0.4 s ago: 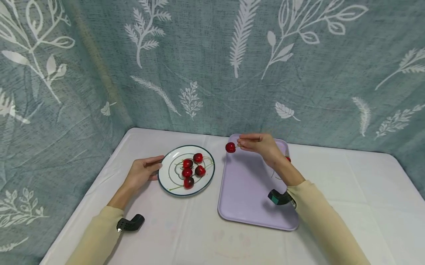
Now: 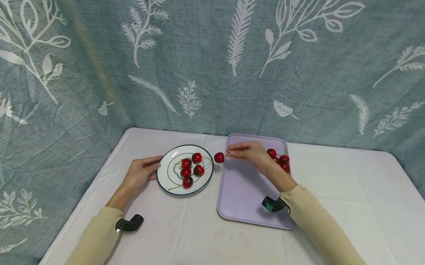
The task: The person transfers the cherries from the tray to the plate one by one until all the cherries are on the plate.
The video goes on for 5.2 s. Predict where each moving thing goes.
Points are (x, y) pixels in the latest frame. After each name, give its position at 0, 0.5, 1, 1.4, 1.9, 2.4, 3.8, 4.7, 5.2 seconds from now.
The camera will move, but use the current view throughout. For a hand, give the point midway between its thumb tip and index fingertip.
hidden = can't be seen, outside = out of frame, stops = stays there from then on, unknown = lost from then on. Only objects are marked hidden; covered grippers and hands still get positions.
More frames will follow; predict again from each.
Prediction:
red cherry: (219, 158) (208, 171) (201, 174) stops
red cherry: (271, 153) (271, 153) (271, 153) (271, 153) (271, 153) hidden (271, 153) (267, 146) (243, 150)
right hand: (222, 150) (209, 163) (205, 167) (203, 169) (210, 164) (243, 144) (274, 152) (268, 140) (243, 143)

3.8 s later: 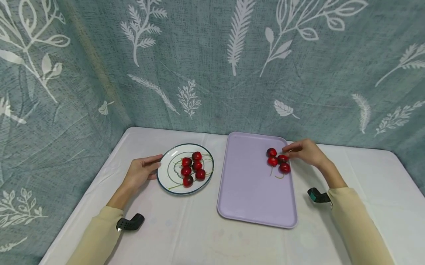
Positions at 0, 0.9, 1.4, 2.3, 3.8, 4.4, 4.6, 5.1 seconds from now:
red cherry: (272, 153) (267, 146) (243, 150) (210, 160) (178, 179) stops
right hand: (274, 151) (268, 140) (243, 142) (217, 152) (196, 165) (250, 144) (264, 144) (269, 151)

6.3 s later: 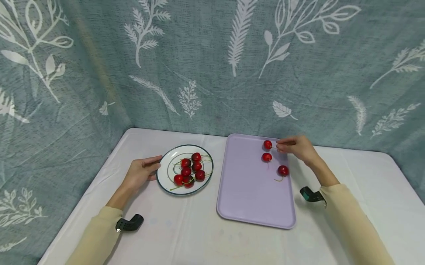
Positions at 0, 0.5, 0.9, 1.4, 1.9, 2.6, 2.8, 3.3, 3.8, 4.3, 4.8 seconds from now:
red cherry: (268, 145) (244, 135) (220, 145) (191, 157) (178, 172) stops
right hand: (268, 145) (249, 138) (225, 147) (198, 156) (185, 167) (205, 153) (225, 145) (258, 142) (256, 149) (259, 148) (258, 143)

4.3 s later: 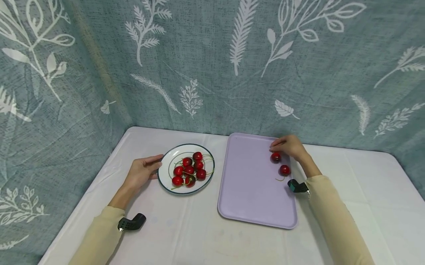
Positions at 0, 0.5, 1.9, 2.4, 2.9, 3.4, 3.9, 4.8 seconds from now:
red cherry: (276, 157) (270, 157) (202, 144) (194, 148) (191, 151) (189, 155) stops
right hand: (261, 147) (260, 142) (205, 140) (197, 145) (203, 145) (228, 147) (262, 167) (273, 176)

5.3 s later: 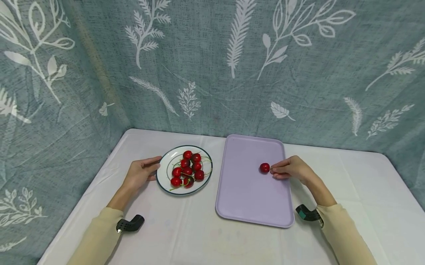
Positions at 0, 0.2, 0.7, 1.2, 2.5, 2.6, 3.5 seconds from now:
red cherry: (264, 168) (264, 168) (263, 162) (240, 155) (183, 151) (179, 153) (176, 160)
right hand: (263, 167) (263, 165) (260, 162) (240, 157) (185, 154) (181, 154) (176, 156)

